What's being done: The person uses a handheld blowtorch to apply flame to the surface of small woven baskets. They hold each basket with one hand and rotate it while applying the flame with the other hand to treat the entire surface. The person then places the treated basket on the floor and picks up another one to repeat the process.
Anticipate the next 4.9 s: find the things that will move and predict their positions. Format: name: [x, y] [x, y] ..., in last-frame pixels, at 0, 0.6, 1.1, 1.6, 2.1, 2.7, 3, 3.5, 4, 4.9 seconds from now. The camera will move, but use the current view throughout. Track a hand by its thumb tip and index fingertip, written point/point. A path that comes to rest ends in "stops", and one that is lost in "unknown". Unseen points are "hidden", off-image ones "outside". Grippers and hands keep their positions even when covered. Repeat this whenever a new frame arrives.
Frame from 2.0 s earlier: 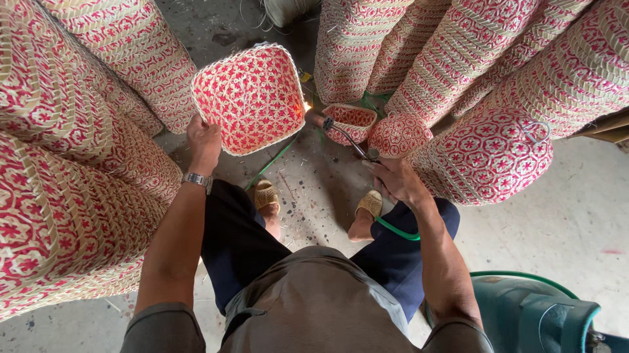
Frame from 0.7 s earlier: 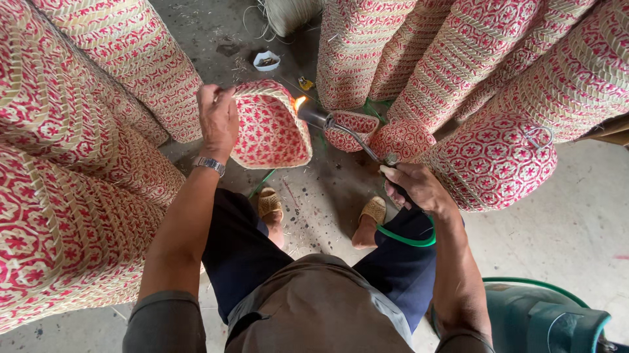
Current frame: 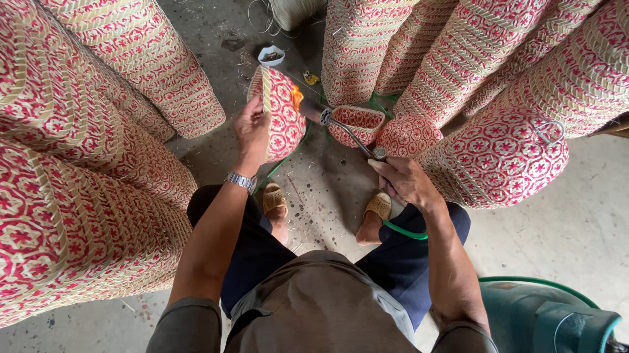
small red-patterned woven basket: [277, 114] [267, 125] [250, 130] [251, 129] [245, 123] [239, 119] [236, 111] [236, 102] [227, 89] [228, 79]
handheld gas blowtorch: [353, 135] [364, 129] [369, 121] [357, 120] [381, 110] [375, 111] [373, 114] [364, 119] [356, 132] [344, 139]
left hand: [269, 112]/[258, 94] [242, 119]/[246, 118] [209, 121]/[210, 120] [207, 119]/[208, 117] [179, 122]/[184, 120] [171, 121]/[184, 112] [170, 123]/[186, 105] [175, 125]/[192, 108] [174, 122]/[193, 105] [177, 115]/[191, 95]
right hand: [373, 164]/[381, 183] [394, 156]/[391, 165] [397, 142]/[403, 163] [393, 144]/[397, 158] [412, 140]/[417, 160] [410, 140]/[414, 158] [408, 142]/[413, 162] [399, 148]/[403, 165] [388, 159]/[392, 174] [375, 167]/[380, 183]

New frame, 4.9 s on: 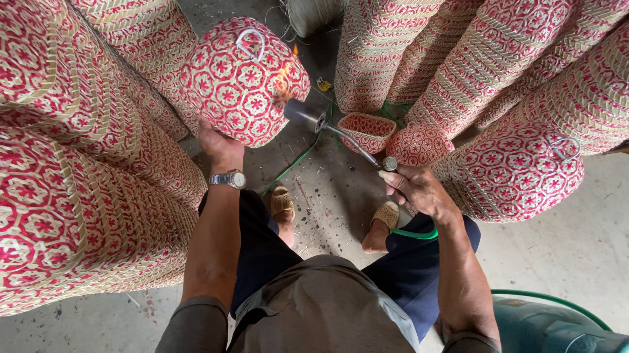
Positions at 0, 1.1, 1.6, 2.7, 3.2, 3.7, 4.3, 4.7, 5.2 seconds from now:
small red-patterned woven basket: [245, 82] [253, 104] [256, 110] [246, 106] [238, 105] [283, 152] [224, 108] [224, 157] [225, 152]
handheld gas blowtorch: [357, 145] [374, 127] [366, 126] [364, 141] [360, 152] [373, 117] [376, 109] [359, 108] [338, 112]
left hand: [194, 115]/[208, 96] [194, 94]/[204, 99] [219, 100]/[229, 103] [207, 106]/[216, 102] [189, 121]/[204, 109] [263, 142]/[271, 152] [213, 129]/[219, 127] [241, 192]/[225, 193] [260, 190]/[240, 181]
right hand: [386, 173]/[390, 190] [408, 156]/[411, 175] [395, 153]/[397, 159] [391, 170]/[400, 179] [391, 176]/[395, 189] [393, 156]/[395, 175] [391, 145]/[390, 165] [376, 138]/[378, 157] [357, 139]/[358, 152]

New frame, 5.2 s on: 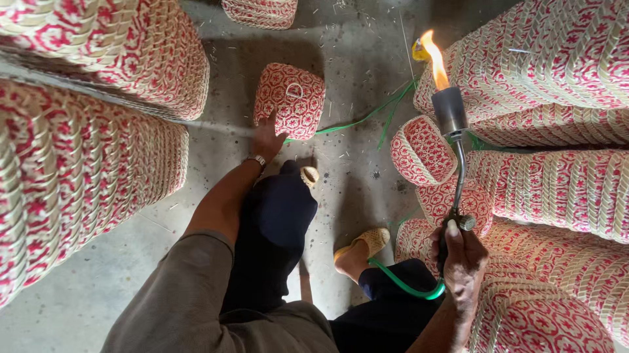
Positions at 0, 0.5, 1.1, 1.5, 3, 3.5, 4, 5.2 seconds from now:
small red-patterned woven basket: [290, 101] [293, 103] [252, 78] [259, 64] stops
handheld gas blowtorch: [461, 172] [469, 182] [460, 181] [458, 180] [439, 175] [445, 165] [428, 173] [483, 191]
tall stack of woven baskets: [118, 49] [118, 49] [118, 49] [118, 49] [116, 30] [152, 26] stops
tall stack of woven baskets: [84, 172] [84, 172] [84, 172] [84, 172] [84, 172] [84, 172] [16, 154] outside
left hand: [287, 135]/[273, 109] [298, 106]/[303, 93] [266, 108]/[249, 71] [259, 125]/[228, 106] [200, 79]/[193, 89] [224, 187]/[213, 196] [175, 175]/[152, 170] [326, 124]/[325, 104]
right hand: [455, 225]/[439, 234] [460, 234]/[449, 233] [455, 232]/[444, 233] [454, 230]/[445, 228] [439, 225]/[432, 219] [438, 215]/[432, 210] [425, 222]/[415, 229] [468, 241]/[464, 241]

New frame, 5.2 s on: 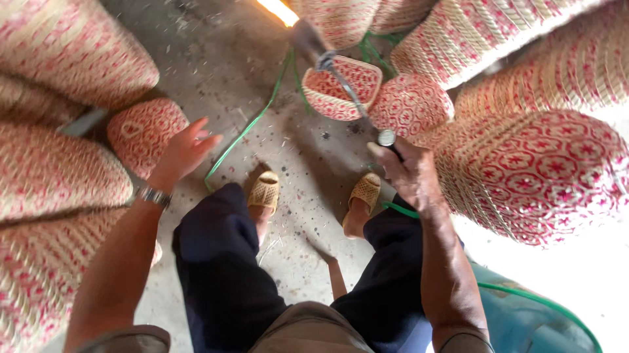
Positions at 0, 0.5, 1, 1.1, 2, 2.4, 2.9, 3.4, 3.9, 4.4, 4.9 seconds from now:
small red-patterned woven basket: [342, 87] [336, 82] [291, 102] [266, 92] [72, 68] [125, 78] [198, 107] [245, 126] [264, 128] [252, 122] [231, 130]
handheld gas blowtorch: [350, 93] [350, 95] [368, 80] [372, 70] [291, 209] [348, 190] [373, 184] [348, 186] [319, 199] [362, 193] [350, 163]
left hand: [216, 141]/[206, 125] [332, 88]/[317, 98] [298, 135]/[305, 134] [283, 132]/[287, 128] [144, 155]/[93, 138] [165, 161]/[117, 134] [200, 174]/[158, 141] [233, 181]/[206, 151] [247, 182]/[221, 149] [246, 177]/[224, 153] [243, 190]/[227, 169]
right hand: [374, 148]/[375, 148] [381, 149]/[387, 131] [388, 143]/[399, 121] [388, 140]/[399, 123] [342, 268]/[353, 246] [376, 258]/[388, 246] [394, 251]/[400, 251] [374, 253]/[388, 252] [351, 263]/[368, 243] [371, 251]/[383, 234] [349, 236]/[366, 227]

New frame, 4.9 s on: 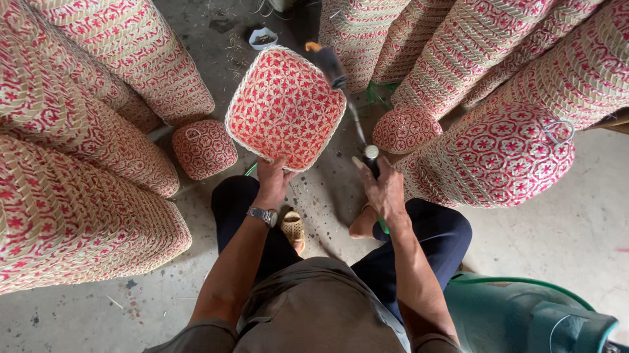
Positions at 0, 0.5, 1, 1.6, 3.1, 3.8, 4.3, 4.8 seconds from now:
small red-patterned woven basket: [285, 109] [322, 132] [336, 171] [320, 133] [294, 112] [278, 106] [266, 102] [260, 90]
handheld gas blowtorch: [355, 116] [387, 94] [370, 108] [325, 144] [337, 128] [349, 124] [354, 108] [345, 132]
left hand: [285, 155]/[275, 145] [323, 180]/[325, 177] [288, 171]/[284, 149] [279, 163]/[279, 153] [270, 152]/[257, 142] [259, 148]/[239, 138] [243, 145]/[223, 127] [248, 138]/[230, 127]
right hand: [355, 164]/[366, 164] [363, 145]/[374, 155] [376, 155]/[389, 154] [345, 185]/[349, 172] [352, 166]/[357, 163] [360, 163]/[366, 160] [375, 149]/[385, 155] [370, 162]/[375, 156]

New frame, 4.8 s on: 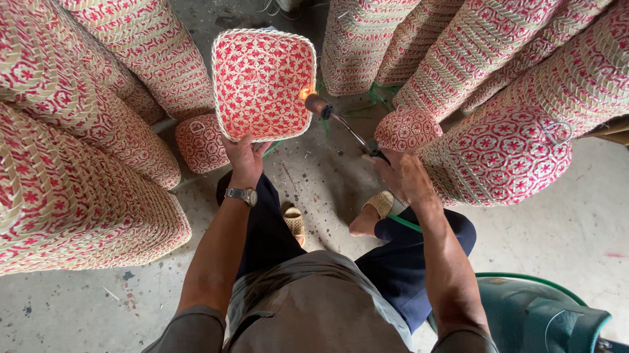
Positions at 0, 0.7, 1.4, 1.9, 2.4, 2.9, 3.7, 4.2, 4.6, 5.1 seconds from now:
small red-patterned woven basket: [263, 85] [284, 90] [323, 113] [313, 135] [288, 99] [287, 98] [264, 75] [273, 83] [272, 89] [276, 102]
handheld gas blowtorch: [348, 127] [312, 127] [392, 83] [374, 96] [325, 150] [325, 120] [359, 132] [378, 121] [378, 132] [378, 125]
left hand: [250, 132]/[232, 121] [268, 138]/[249, 126] [301, 163]/[299, 153] [275, 161]/[274, 151] [265, 141]/[254, 131] [265, 141]/[250, 132] [242, 120]/[228, 109] [241, 113]/[234, 106] [233, 103]/[226, 95] [234, 102]/[233, 104]
right hand: [371, 157]/[376, 152] [338, 155]/[342, 147] [377, 134]/[384, 145] [378, 146]/[386, 148] [343, 177]/[351, 169] [351, 152]/[351, 145] [378, 174]/[380, 170] [397, 163]/[394, 164] [398, 164]/[393, 172] [395, 156]/[398, 180]

